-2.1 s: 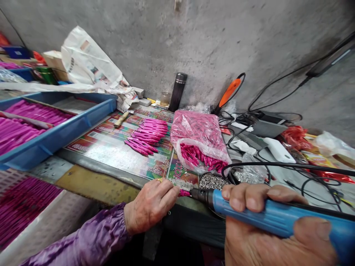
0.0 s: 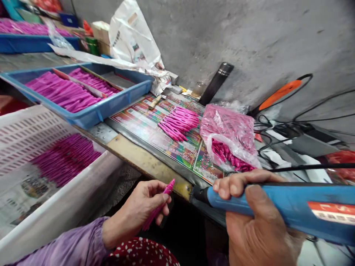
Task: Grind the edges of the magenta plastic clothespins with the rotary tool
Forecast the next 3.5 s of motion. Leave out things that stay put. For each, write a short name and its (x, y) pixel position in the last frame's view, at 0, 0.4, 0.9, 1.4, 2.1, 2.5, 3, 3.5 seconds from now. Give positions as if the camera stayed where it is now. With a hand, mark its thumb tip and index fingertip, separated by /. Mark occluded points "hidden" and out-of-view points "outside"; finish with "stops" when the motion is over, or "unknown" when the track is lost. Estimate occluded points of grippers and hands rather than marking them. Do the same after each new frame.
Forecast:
blue rotary tool: (280, 207) (258, 203) (234, 199) (223, 195) (217, 185) (214, 185) (208, 187) (198, 180)
magenta plastic clothespin: (160, 204) (161, 205) (165, 202) (166, 202) stops
right hand: (248, 180)/(252, 183) (236, 183)/(235, 181) (253, 196)/(228, 185) (244, 192)/(225, 186) (206, 169)/(215, 176) (208, 167)/(211, 172) (207, 170)/(208, 179) (193, 162)/(197, 173)

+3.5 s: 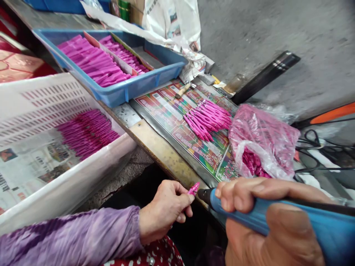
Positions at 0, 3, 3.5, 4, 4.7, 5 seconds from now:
blue rotary tool: (277, 220) hidden outside outside outside outside
magenta plastic clothespin: (185, 202) (148, 107) stops
magenta plastic clothespin: hidden (191, 133) (190, 135) (197, 144) (208, 166) (208, 182)
left hand: (196, 196)/(191, 202) (192, 132)/(190, 135) (193, 137)/(189, 138) (199, 145)/(197, 146) (215, 170)/(211, 171) (213, 182)/(214, 187)

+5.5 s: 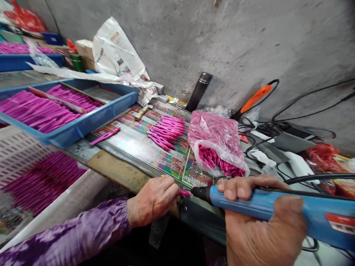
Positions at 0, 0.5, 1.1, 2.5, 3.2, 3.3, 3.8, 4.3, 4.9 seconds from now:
blue rotary tool: (277, 209) (274, 208) (276, 207) (261, 174) (274, 203) (275, 206) (272, 213) stops
left hand: (179, 191)/(175, 198) (180, 192)/(180, 195) (178, 194)/(185, 190) (177, 195)/(184, 191) (175, 194)/(183, 193) (175, 194)/(183, 193) (177, 193)/(177, 198) (178, 194)/(184, 187) (179, 194)/(184, 190)
right hand: (290, 190)/(257, 186) (298, 195)/(255, 187) (289, 190)/(260, 188) (240, 156)/(233, 162) (297, 191)/(255, 184) (299, 191)/(257, 185) (331, 209)/(262, 191) (338, 213)/(263, 195) (333, 208)/(267, 196)

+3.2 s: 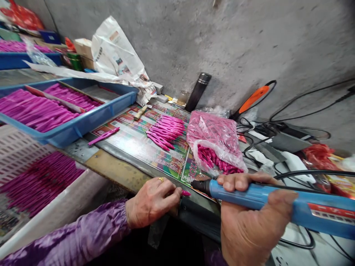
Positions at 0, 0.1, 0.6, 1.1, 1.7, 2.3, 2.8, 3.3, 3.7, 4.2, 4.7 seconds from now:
blue rotary tool: (272, 202) (272, 204) (269, 211) (267, 211) (270, 211) (273, 216) (272, 218) (271, 217) (272, 217) (270, 217) (267, 216)
left hand: (174, 194)/(182, 193) (175, 194)/(182, 193) (176, 193)/(176, 198) (177, 194)/(183, 186) (178, 194)/(183, 189) stops
right hand: (294, 189)/(253, 183) (296, 189)/(255, 184) (327, 206)/(260, 190) (334, 210)/(261, 194) (328, 206)/(265, 195) (343, 216)/(268, 199) (354, 224)/(270, 202) (345, 221)/(268, 203) (337, 215)/(266, 199) (338, 220)/(266, 200) (335, 220)/(263, 200)

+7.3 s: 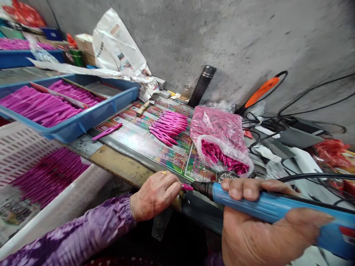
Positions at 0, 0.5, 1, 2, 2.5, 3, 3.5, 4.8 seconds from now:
blue rotary tool: (273, 208) (274, 210) (275, 211) (279, 233) (240, 235) (223, 230) (214, 223) (199, 206)
magenta plastic clothespin: (179, 186) (180, 186) (179, 185) (157, 199) (141, 222) (146, 220) (149, 217) (148, 216)
left hand: (181, 189)/(180, 192) (179, 189)/(185, 186) (180, 187)/(184, 185) (167, 194)/(170, 196) (169, 208)/(162, 211) (172, 206)/(165, 211) (171, 204)/(165, 210) (174, 201)/(166, 210)

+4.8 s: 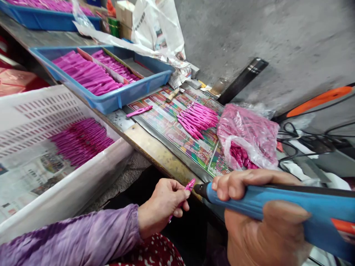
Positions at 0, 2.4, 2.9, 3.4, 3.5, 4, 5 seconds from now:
blue rotary tool: (277, 209) hidden (295, 198) (316, 184) (311, 179) (304, 176) (325, 207)
magenta plastic clothespin: (182, 199) (147, 116) stops
magenta plastic clothespin: hidden (188, 136) (188, 139) (191, 148) (190, 149) (190, 157) (195, 172)
left hand: (197, 191)/(187, 197) (191, 137)/(187, 137) (190, 141)/(187, 140) (194, 150)/(197, 150) (193, 152)/(195, 152) (195, 158)/(196, 159) (198, 172)/(192, 177)

